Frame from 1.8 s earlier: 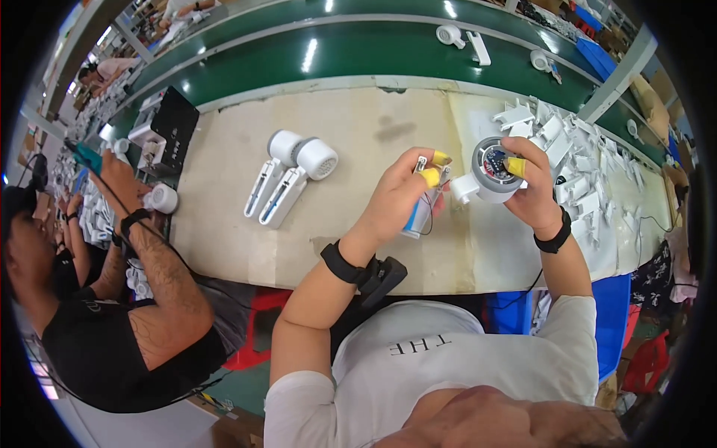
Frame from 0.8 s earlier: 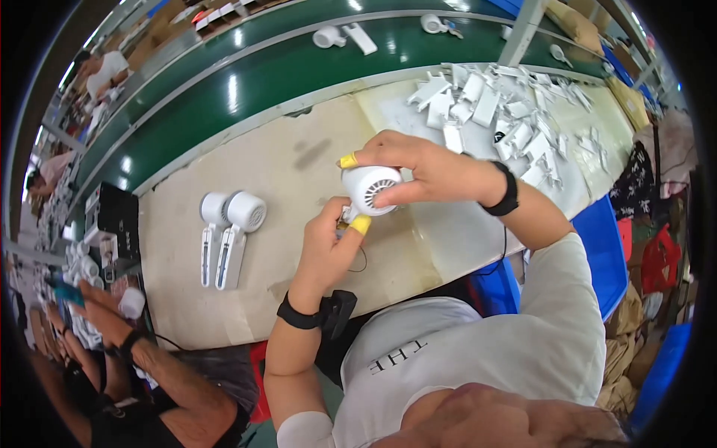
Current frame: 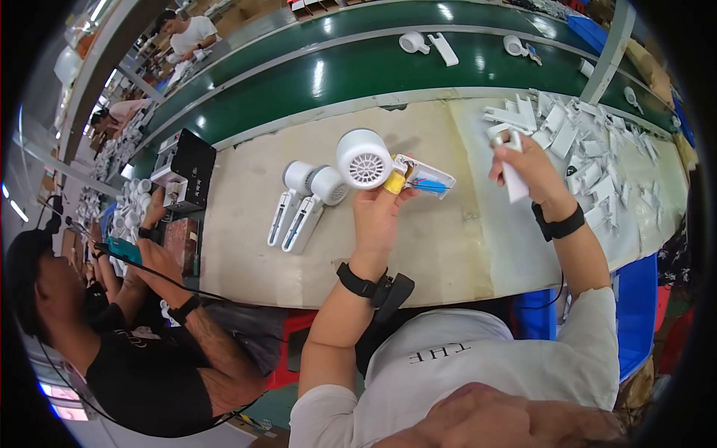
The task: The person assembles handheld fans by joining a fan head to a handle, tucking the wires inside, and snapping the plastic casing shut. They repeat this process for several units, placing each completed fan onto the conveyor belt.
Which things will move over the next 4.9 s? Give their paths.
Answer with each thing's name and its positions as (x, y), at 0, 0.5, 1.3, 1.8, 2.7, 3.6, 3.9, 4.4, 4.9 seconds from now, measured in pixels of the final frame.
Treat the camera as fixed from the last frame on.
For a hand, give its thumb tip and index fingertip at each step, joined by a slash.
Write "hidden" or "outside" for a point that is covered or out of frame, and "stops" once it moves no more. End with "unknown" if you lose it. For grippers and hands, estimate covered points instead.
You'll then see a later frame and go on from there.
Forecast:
white handheld fan with wired handle: (390, 168) (378, 168) (378, 176) (378, 184) (379, 185) (377, 175) (377, 177) (371, 187) (357, 197)
white plastic handle cover: (512, 168) (437, 205) (434, 209) (435, 205) (440, 212) (441, 188) (420, 186) (399, 180) (407, 202)
left hand: (394, 176)/(397, 158) (394, 181)/(394, 160) (401, 184)/(395, 163) (403, 187)/(387, 163) (401, 192)/(381, 161) (387, 179)/(382, 156) (392, 185)/(385, 161) (399, 191)/(384, 169) (374, 198)/(363, 169)
right hand: (496, 149)/(490, 142) (435, 216)/(427, 193) (426, 215)/(420, 190) (417, 224)/(418, 189) (426, 223)/(425, 192) (445, 200)/(433, 156) (427, 193)/(404, 148) (403, 203)/(377, 141) (425, 218)/(419, 201)

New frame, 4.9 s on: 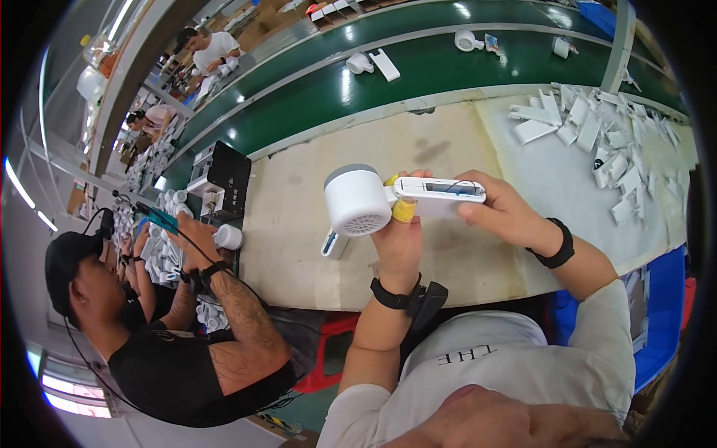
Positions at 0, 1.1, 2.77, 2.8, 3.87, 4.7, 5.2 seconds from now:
white handheld fan with wired handle: (392, 198) (303, 220) stops
white handheld fan with wired handle: (372, 64) (360, 71) (471, 183) (470, 184) (442, 175) (404, 170) (407, 171)
white plastic handle cover: (440, 202) hidden (301, 238) stops
white plastic handle cover: hidden hidden hidden hidden (526, 125) (450, 185) (440, 201)
left hand: (408, 199)/(396, 171) (308, 240)/(288, 223) (463, 201)/(457, 189) (462, 202)/(454, 188) (442, 185)/(455, 178) (417, 176)/(417, 157) (427, 183)/(420, 159)
right hand: (458, 216)/(451, 200) (370, 77)/(381, 66) (496, 174)/(491, 153) (496, 174)/(490, 154) (524, 127)/(517, 110) (458, 204)/(444, 159) (470, 206)/(443, 181)

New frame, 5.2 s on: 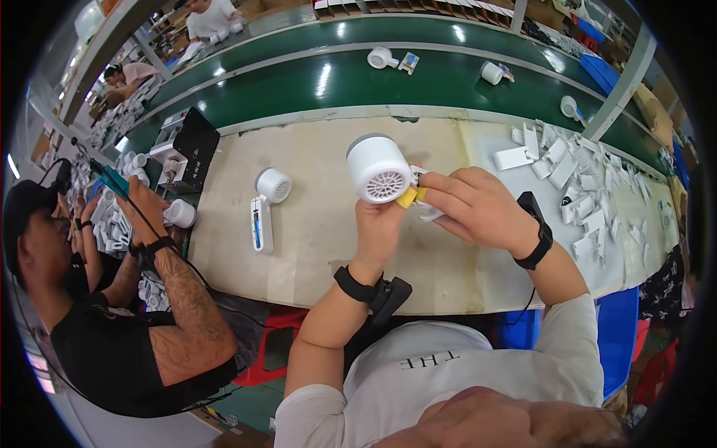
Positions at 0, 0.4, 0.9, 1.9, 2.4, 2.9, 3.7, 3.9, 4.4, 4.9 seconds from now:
white handheld fan with wired handle: (392, 175) (387, 175) (384, 174) (374, 185) (308, 171) (257, 190) stops
white handheld fan with wired handle: (391, 59) (391, 59) (391, 59) (391, 59) (391, 59) (340, 58) (410, 150) (464, 188) (440, 187) (430, 181)
white plastic handle cover: (432, 211) (432, 215) (456, 184) (422, 200) hidden hidden (251, 210) stops
left hand: (409, 191)/(406, 166) (405, 188)/(405, 165) (399, 184)/(396, 162) (386, 188)/(385, 168) (303, 191)/(294, 178) (267, 193)/(245, 171) (380, 157)/(392, 152) (420, 172)/(436, 169) (442, 200)/(446, 195) (435, 204)/(428, 193)
right hand: (445, 221)/(427, 191) (440, 226)/(429, 195) (447, 216)/(442, 162) (431, 221)/(430, 201) (408, 160)/(405, 153) (371, 74)/(364, 70) (447, 202)/(440, 148) (462, 226)/(453, 169) (480, 172)/(478, 156) (480, 189)/(466, 141)

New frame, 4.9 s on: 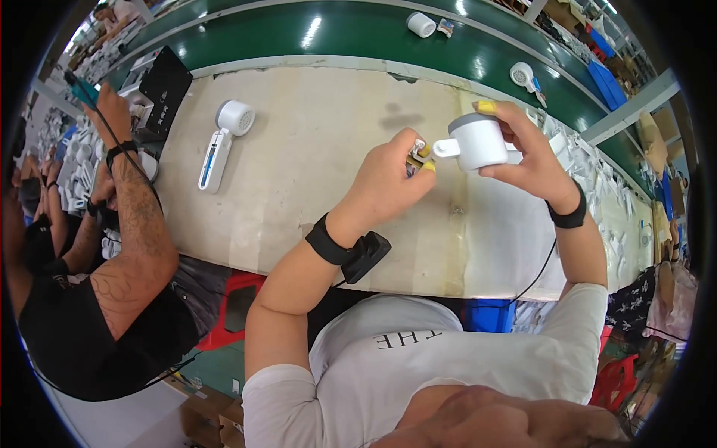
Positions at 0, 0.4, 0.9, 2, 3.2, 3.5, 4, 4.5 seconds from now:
white handheld fan with wired handle: (454, 148) (479, 151) (444, 121) (390, 115) (272, 128) (261, 125) stops
white handheld fan with wired handle: (428, 25) (428, 25) (428, 25) (428, 25) (428, 25) (369, 9) (428, 107) (452, 147)
white plastic handle cover: hidden hidden (510, 140) (425, 134) (271, 141) (246, 144) stops
left hand: (430, 173)/(423, 160) (436, 188)/(429, 171) (407, 132)/(419, 123) (385, 121)/(387, 105) (270, 152)/(259, 133) (292, 139)/(278, 104) (416, 153)/(415, 109) (423, 172)/(424, 154)
right hand: (484, 166)/(477, 111) (471, 166)/(449, 122) (512, 138)/(499, 121) (427, 159)/(430, 110) (385, 33)/(376, 16) (379, 27)/(377, 11) (424, 90)/(412, 88) (462, 146)/(449, 131)

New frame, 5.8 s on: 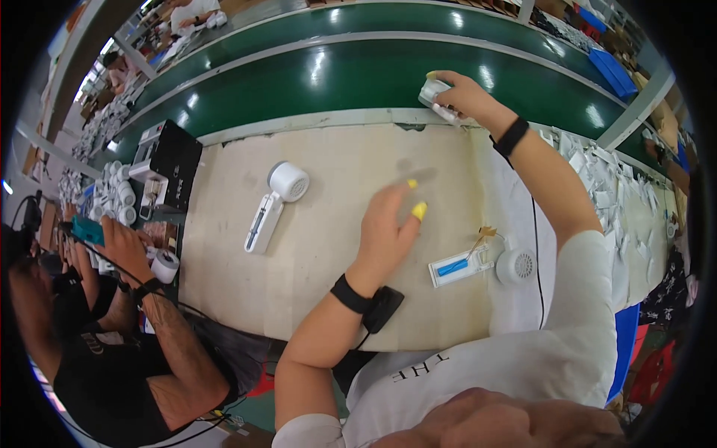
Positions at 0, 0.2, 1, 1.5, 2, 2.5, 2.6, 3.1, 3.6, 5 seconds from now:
white handheld fan with wired handle: (440, 97) (410, 164) (431, 234) (454, 214) (458, 218) (456, 226) (453, 221) (403, 198) (395, 193) (453, 230)
white plastic handle cover: hidden hidden hidden hidden hidden hidden hidden (537, 140) (529, 135) (519, 188)
left hand: (419, 215)/(408, 185) (419, 197)/(390, 159) (389, 207)/(421, 196) (430, 229)/(432, 220) (436, 241)/(423, 224) (440, 252)/(432, 233) (436, 247)/(432, 231) (399, 205)/(415, 191) (398, 197)/(405, 181) (434, 241)/(441, 238)
right hand: (442, 97)/(432, 78) (423, 144)/(405, 129) (456, 247)/(437, 181) (471, 203)/(474, 174) (481, 219)/(476, 176) (480, 242)/(443, 193) (476, 238)/(439, 189) (532, 149)/(544, 139) (524, 144)/(526, 120) (501, 222)/(482, 167)

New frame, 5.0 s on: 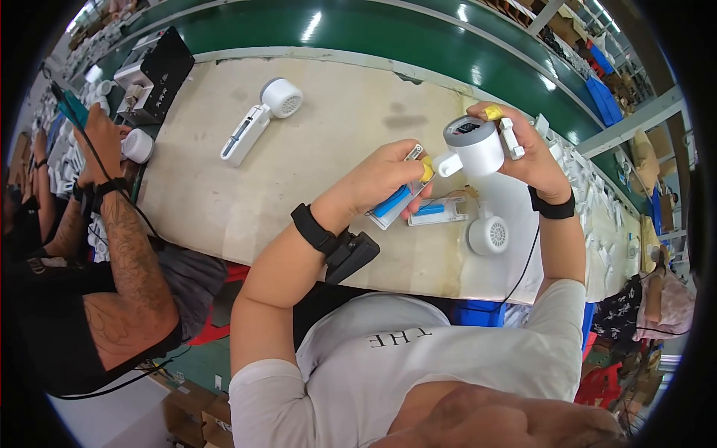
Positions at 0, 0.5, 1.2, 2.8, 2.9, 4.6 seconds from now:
white handheld fan with wired handle: (464, 222) (464, 222) (464, 222) (464, 222) (464, 222) (477, 213)
white handheld fan with wired handle: (443, 166) (452, 155) (426, 137) (380, 119) (379, 119) (240, 115)
white plastic handle cover: (511, 138) (492, 132) (484, 79) (440, 143) (436, 142) (245, 136)
left hand: (423, 171)/(428, 173) (432, 189)/(424, 178) (427, 149)/(435, 145) (400, 135)/(399, 108) (399, 135)/(397, 107) (423, 215)/(422, 194)
right hand: (489, 167)/(481, 112) (485, 164)/(468, 111) (471, 106)/(461, 71) (443, 162)/(453, 102) (441, 161)/(450, 100) (477, 193)/(474, 172)

